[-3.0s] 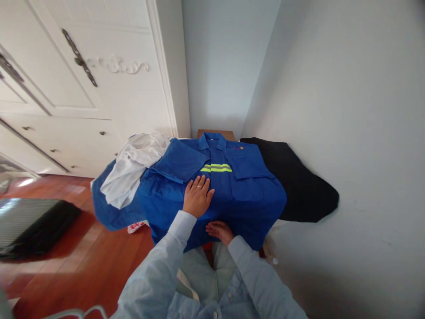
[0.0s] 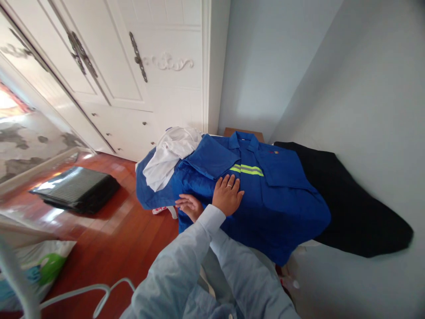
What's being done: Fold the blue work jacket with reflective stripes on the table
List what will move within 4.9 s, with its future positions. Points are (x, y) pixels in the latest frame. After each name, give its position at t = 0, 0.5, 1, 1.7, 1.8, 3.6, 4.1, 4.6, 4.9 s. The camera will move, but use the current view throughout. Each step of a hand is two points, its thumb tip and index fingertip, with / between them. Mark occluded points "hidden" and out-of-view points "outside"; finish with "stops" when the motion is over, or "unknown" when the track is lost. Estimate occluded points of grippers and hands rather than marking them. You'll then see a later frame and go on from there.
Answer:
blue work jacket with reflective stripes: (246, 193) (246, 193) (246, 193) (246, 193) (242, 192) (247, 212) (273, 218) (244, 176) (259, 163)
left hand: (243, 191)/(239, 180) (242, 192)/(239, 180) (240, 191)/(240, 183) (191, 213)/(177, 214) (193, 214)/(179, 216) unknown

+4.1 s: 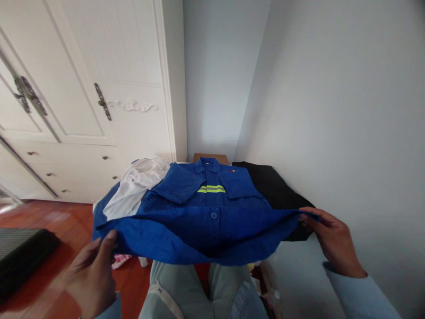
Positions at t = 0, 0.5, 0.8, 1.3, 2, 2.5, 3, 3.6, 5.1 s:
blue work jacket with reflective stripes: (209, 217) (204, 195) (208, 182) (209, 156) (209, 181) (208, 186) (207, 191) (208, 186) (204, 176)
right hand: (300, 213)/(301, 209) (280, 166)/(281, 170) (266, 162)/(268, 168) (260, 140)/(260, 146) (244, 156)/(245, 158) (217, 159)/(216, 156) (220, 167)/(222, 164) (225, 162)/(225, 162) (231, 169)/(233, 165)

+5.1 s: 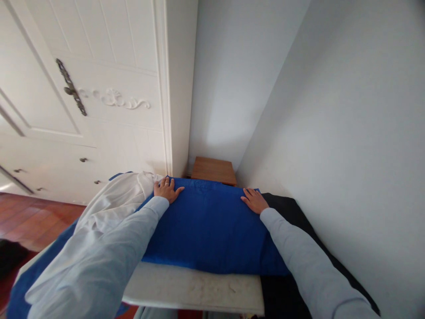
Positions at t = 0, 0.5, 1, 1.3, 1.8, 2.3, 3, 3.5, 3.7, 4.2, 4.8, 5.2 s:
left hand: (182, 186)/(174, 179) (208, 213)/(204, 196) (170, 232)/(165, 213) (168, 230)/(160, 213) stops
right hand: (241, 197)/(243, 190) (216, 212)/(217, 198) (249, 234)/(251, 219) (269, 239)/(272, 228) (282, 247)/(283, 241) unknown

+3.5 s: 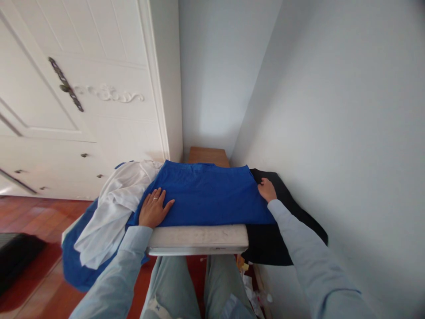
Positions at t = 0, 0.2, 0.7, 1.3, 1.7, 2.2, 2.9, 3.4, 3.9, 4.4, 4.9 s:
right hand: (257, 184)/(258, 178) (239, 184)/(240, 176) (227, 187)/(230, 180) (227, 186)/(230, 179) (242, 178)/(237, 176) (246, 195)/(247, 189) (232, 181)/(233, 178) (232, 181)/(234, 176) (226, 180)/(228, 174) (164, 188)/(164, 181) (169, 175)/(172, 169)

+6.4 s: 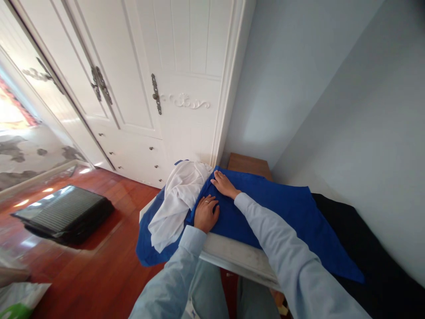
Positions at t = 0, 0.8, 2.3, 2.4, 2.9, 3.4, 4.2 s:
blue work jacket with reflective stripes: (262, 217) (262, 217) (268, 235) (266, 234) (267, 233) (255, 230) (257, 230)
left hand: (217, 205)/(220, 201) (195, 217)/(190, 207) (197, 232)/(189, 231) (195, 231)/(188, 233) (192, 224)/(186, 228) unknown
right hand: (211, 180)/(214, 172) (324, 253)/(325, 240) (381, 288)/(371, 276) (372, 277)/(364, 266) (327, 222)/(327, 219) (309, 201)/(311, 201) (312, 196)/(315, 205)

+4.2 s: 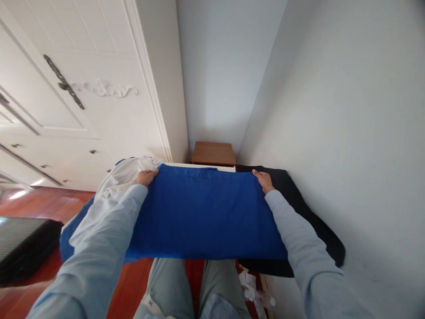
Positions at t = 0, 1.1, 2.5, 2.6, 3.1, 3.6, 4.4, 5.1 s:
left hand: (158, 170)/(157, 174) (159, 171)/(156, 176) (184, 181)/(177, 174) stops
right hand: (251, 170)/(255, 177) (249, 171)/(253, 174) (220, 179)/(220, 170) (201, 187)/(201, 175) (205, 183)/(207, 174) (237, 181)/(240, 173) (178, 231)/(186, 207) (246, 232)/(250, 215)

